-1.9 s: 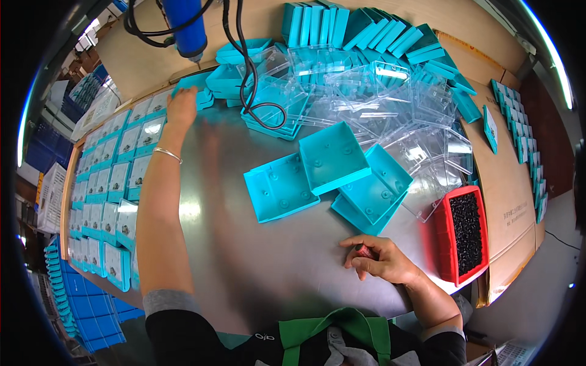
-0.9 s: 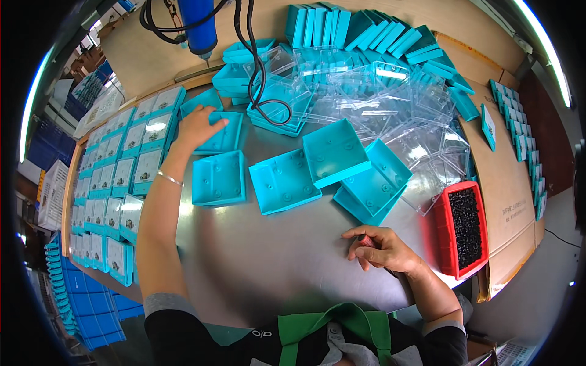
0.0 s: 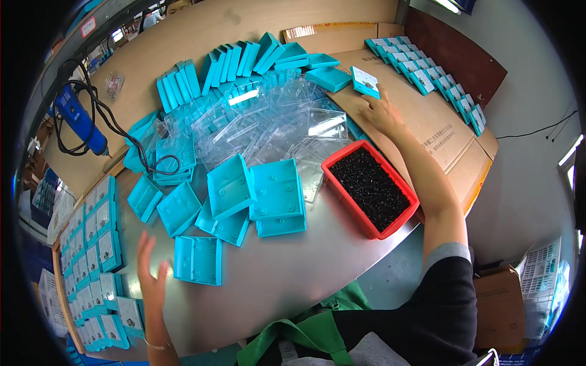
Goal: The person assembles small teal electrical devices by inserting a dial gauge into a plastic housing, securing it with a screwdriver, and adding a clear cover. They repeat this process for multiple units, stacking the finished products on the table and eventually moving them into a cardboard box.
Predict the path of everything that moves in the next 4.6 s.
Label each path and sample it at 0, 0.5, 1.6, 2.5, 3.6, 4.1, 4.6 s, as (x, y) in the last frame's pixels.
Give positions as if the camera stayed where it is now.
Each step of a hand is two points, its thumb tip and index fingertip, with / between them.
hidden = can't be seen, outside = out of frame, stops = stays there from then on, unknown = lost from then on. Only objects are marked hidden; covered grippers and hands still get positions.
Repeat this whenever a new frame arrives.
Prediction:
red-handled screwdriver: (326, 162) (357, 114) (269, 264) hidden (338, 229) (310, 257) (285, 280)
teal voltmeter dial panel: (364, 82) (329, 86) (242, 273) (233, 261) (233, 260) (221, 260) (207, 259)
teal plastic housing: (198, 260) (211, 238) (186, 243) stops
left hand: (169, 261)/(157, 238) (234, 265)/(212, 235) (247, 283)/(250, 268) (237, 271)/(240, 257) (238, 270)/(237, 255) (223, 269)/(223, 255) (210, 269)/(209, 254)
right hand: (361, 108)/(365, 99) (342, 120)/(342, 94) (258, 271)/(263, 251) (324, 136)/(327, 104) (328, 229)/(328, 219) (380, 192)/(378, 188) (285, 279)/(277, 278)

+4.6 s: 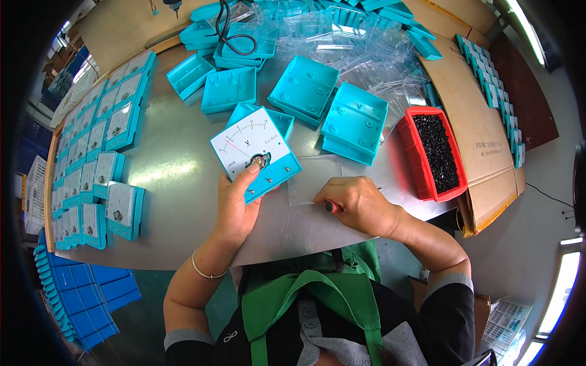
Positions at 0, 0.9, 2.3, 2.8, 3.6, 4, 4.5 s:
red-handled screwdriver: (332, 207) (332, 199) (345, 190) (351, 191) (371, 182) (352, 213) (334, 183)
teal voltmeter dial panel: (255, 154) (260, 160) (262, 161) (260, 162) (248, 157) (255, 179) (293, 191)
clear plastic cover: (313, 180) (313, 180) (313, 180) (313, 180) (313, 180) (319, 205) (294, 178)
left hand: (255, 165)/(256, 150) (260, 170)/(262, 157) (258, 171)/(263, 157) (256, 173)/(261, 158) (251, 168)/(252, 154) (253, 194)/(256, 175) (250, 182)/(286, 179)
right hand: (332, 206)/(325, 201) (325, 206)/(324, 203) (323, 200)/(315, 201) (327, 188)/(337, 182) (345, 172)/(350, 175) (341, 226)/(330, 197) (313, 211)/(306, 171)

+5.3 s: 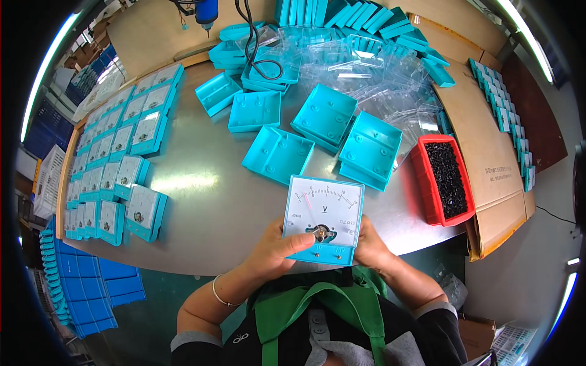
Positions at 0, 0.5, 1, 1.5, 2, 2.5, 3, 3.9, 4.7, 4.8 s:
red-handled screwdriver: hidden hidden (352, 238) (321, 236) (295, 187) (312, 218) (322, 239) (312, 221) (306, 188) (308, 189)
teal voltmeter dial panel: (322, 221) (327, 228) (314, 224) (284, 196) (236, 206) (215, 234) (243, 219) (263, 227) (250, 159) (252, 156)
teal plastic housing: (278, 155) (278, 155) (278, 155) (278, 155) (279, 156) (274, 198) (276, 202) (275, 221) (253, 147) (256, 145)
clear plastic cover: (324, 210) (329, 217) (315, 211) (273, 196) (234, 195) (207, 218) (243, 209) (262, 213) (257, 174) (258, 174)
left hand: (309, 237)/(318, 210) (314, 241)/(326, 221) (302, 235)/(313, 212) (308, 235)/(250, 167) (243, 213)/(213, 165) (218, 236)/(206, 181) (254, 226)/(240, 174) (289, 248)/(252, 181) (258, 211)/(265, 200) (258, 208)/(268, 199)
right hand: (329, 236)/(323, 229) (325, 252)/(324, 242) (329, 244)/(321, 234) (311, 234)/(326, 224) (291, 188)/(295, 174) (293, 228)/(287, 203) (299, 198)/(281, 181) (297, 254)/(289, 194) (278, 198)/(277, 151) (278, 195)/(280, 142)

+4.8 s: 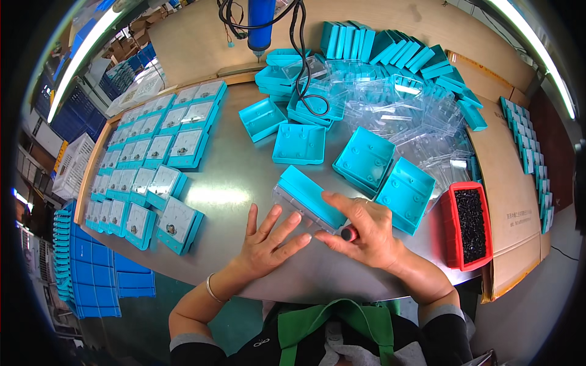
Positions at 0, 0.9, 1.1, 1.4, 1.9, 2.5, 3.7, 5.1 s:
red-handled screwdriver: (350, 233) (417, 222) (456, 224) (514, 231) (504, 208) (517, 183) (515, 237) (408, 277)
teal voltmeter dial panel: (308, 203) (238, 100) (236, 98) (237, 92) stops
teal plastic housing: (312, 194) (243, 103) stops
clear plastic cover: (300, 210) (256, 127) (248, 111) (236, 88) stops
teal voltmeter dial panel: hidden hidden hidden hidden hidden hidden (499, 158) (344, 258)
teal voltmeter dial panel: hidden hidden hidden hidden (529, 161) (529, 161) (518, 215) (514, 214)
teal voltmeter dial panel: hidden hidden hidden hidden hidden (520, 145) (512, 191) (508, 192)
teal voltmeter dial panel: hidden hidden hidden hidden hidden (518, 130) (505, 171) (509, 173)
left hand: (296, 239)/(308, 235) (228, 109)/(235, 87) (225, 108)/(233, 84) (232, 108)/(233, 97) (433, 176)/(443, 173) (493, 138)/(492, 135) (494, 161)/(486, 148) (343, 272)/(349, 254)
right hand: (321, 234)/(330, 188) (400, 226)/(394, 211) (440, 225)/(436, 209) (503, 227)/(507, 215) (501, 207)/(507, 192) (507, 164)/(509, 151) (500, 217)/(498, 201) (414, 275)/(406, 254)

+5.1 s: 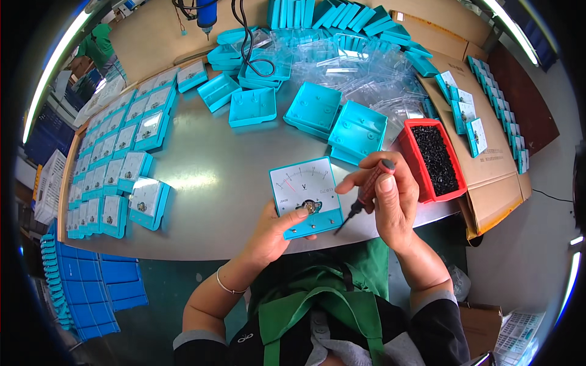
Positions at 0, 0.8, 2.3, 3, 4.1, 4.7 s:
red-handled screwdriver: (368, 189) (358, 173) hidden (367, 214) (373, 190) (371, 193)
teal voltmeter dial panel: (306, 198) (327, 212) (327, 176) (324, 164) (309, 162) (312, 164)
left hand: (307, 210)/(311, 195) (325, 229)/(326, 215) (328, 186)/(329, 176) (326, 177)/(327, 165) (317, 171)/(316, 160) (319, 174)/(317, 162)
right hand: (372, 182)/(361, 169) (350, 172)/(352, 164) (435, 172)/(435, 168) (366, 218)/(363, 211) (344, 196)/(347, 181) (354, 187)/(349, 183)

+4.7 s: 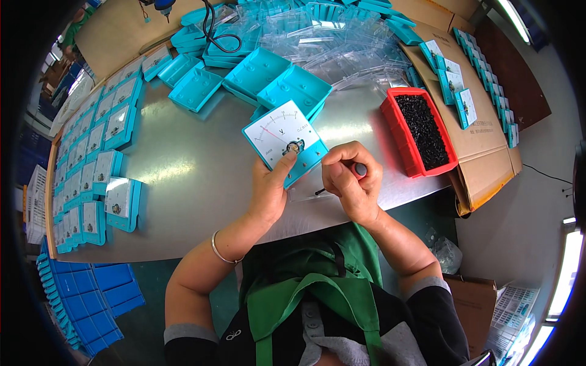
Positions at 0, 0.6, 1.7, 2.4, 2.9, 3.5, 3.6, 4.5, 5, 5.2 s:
red-handled screwdriver: (352, 172) (344, 164) (337, 177) (334, 199) (342, 207) (347, 209) (355, 190) (350, 124) (338, 187) (331, 194)
teal plastic housing: (295, 91) (295, 91) (295, 91) (295, 91) (295, 91) (295, 91) (295, 91) (324, 163) (307, 180) (298, 184)
teal voltmeter dial panel: (285, 143) (289, 140) (290, 184) (297, 192) (298, 201) (299, 201) (302, 178) (257, 195) (270, 200) (267, 199)
clear plastic cover: (309, 186) (309, 186) (291, 169) (298, 182) (299, 191) (301, 191) (303, 168) (238, 189) (252, 196) (250, 194)
left hand: (292, 153)/(290, 140) (297, 154)/(296, 141) (247, 172)/(281, 170) (278, 194)/(296, 181) (286, 217)/(299, 190) (287, 212)/(292, 182) (289, 202)/(272, 158) (247, 200)/(243, 148) (271, 205)/(258, 154) (272, 202)/(260, 153)
right hand: (332, 166)/(325, 162) (324, 163)/(319, 161) (318, 202)/(306, 162) (323, 212)/(312, 180) (317, 216)/(312, 217) (328, 208)/(317, 208) (323, 202)/(323, 196) (338, 134)/(338, 124) (322, 199)/(306, 154) (313, 205)/(297, 163)

